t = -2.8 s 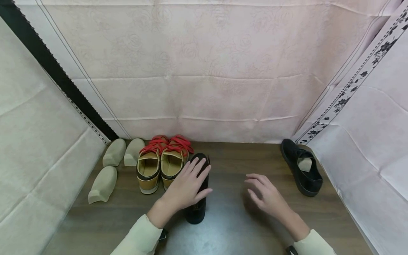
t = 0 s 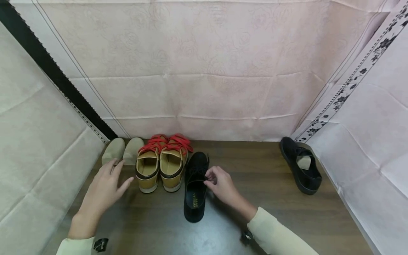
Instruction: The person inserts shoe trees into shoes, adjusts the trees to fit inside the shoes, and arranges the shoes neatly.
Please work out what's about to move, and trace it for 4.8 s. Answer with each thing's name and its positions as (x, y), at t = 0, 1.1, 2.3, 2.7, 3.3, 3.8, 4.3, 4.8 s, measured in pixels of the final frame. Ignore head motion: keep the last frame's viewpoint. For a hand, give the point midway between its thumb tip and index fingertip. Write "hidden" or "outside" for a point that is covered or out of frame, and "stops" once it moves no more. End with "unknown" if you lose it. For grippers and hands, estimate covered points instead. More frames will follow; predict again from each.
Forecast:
beige foam shoe tree: hidden (104, 182) (103, 182) (103, 181) (101, 176) (104, 168) (111, 161) (122, 158)
left hand: (126, 171) (101, 182) (99, 188) (98, 188) (94, 184) (98, 177) (104, 169) (113, 166)

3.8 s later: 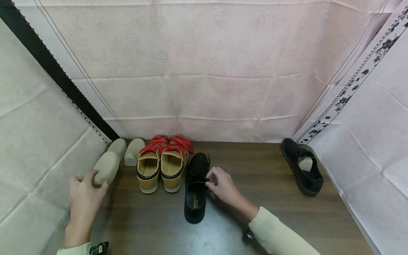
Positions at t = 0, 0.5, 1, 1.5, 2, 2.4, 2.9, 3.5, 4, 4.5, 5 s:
beige foam shoe tree: (105, 169) (112, 162) (123, 159) (133, 157) (142, 159) (151, 164) (161, 170) (171, 177) (178, 184) (181, 189) (184, 193)
left hand: (99, 177) (105, 170) (114, 167) (124, 166) (132, 167) (142, 170) (149, 174) (160, 179) (166, 182) (172, 182) (177, 186)

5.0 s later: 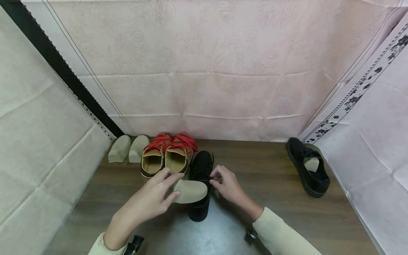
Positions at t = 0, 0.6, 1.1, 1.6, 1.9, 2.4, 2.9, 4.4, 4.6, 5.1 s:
beige foam shoe tree: (188, 191) (194, 192) (199, 191) (203, 191) (203, 191) (201, 192) (201, 193) (203, 189) stops
left hand: (181, 184) (189, 185) (197, 185) (202, 185) (203, 184) (205, 189) (204, 188) (205, 186) stops

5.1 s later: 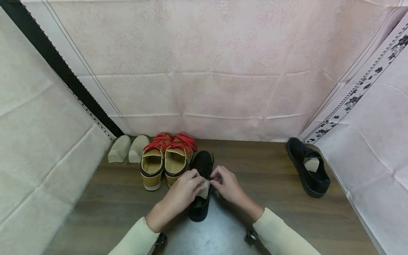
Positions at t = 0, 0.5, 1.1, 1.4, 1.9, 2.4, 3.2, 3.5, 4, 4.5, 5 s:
left hand: (203, 185) (202, 184) (201, 181) (200, 179) (199, 178) (199, 177) (198, 177) (196, 173) (193, 169) (190, 166) (190, 167)
right hand: (209, 179) (209, 180) (209, 180) (209, 180) (209, 180) (210, 180) (210, 183) (205, 193) (196, 211) (196, 211) (201, 209)

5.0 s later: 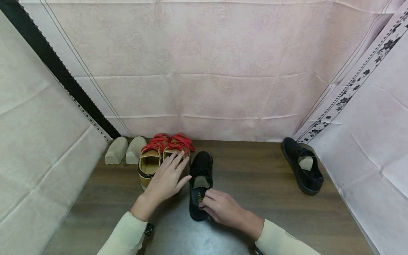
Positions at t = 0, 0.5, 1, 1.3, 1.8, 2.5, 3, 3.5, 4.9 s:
black lace-up shoe: (201, 186) (209, 185) (216, 184) (221, 183) (233, 181) (247, 178) (256, 176) (263, 172) (278, 166)
beige foam shoe tree: (201, 182) (209, 181) (217, 180) (222, 180) (234, 178) (248, 174) (256, 171) (265, 168) (281, 162)
left hand: (189, 167) (194, 168) (200, 168) (205, 170) (211, 173) unknown
right hand: (200, 208) (210, 207) (219, 206) (225, 205) (236, 202) (251, 197) (260, 192) (266, 188) (289, 181)

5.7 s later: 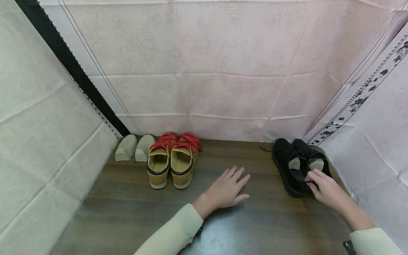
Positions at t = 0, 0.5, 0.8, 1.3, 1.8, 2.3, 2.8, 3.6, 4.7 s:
left hand: (248, 185) (248, 186) (246, 184) (239, 180) (233, 178) (221, 176) (206, 171) (187, 170) (182, 174)
right hand: (306, 183) (308, 184) (309, 184) (306, 184) (296, 182) (281, 182) (267, 178) (243, 175) (227, 173)

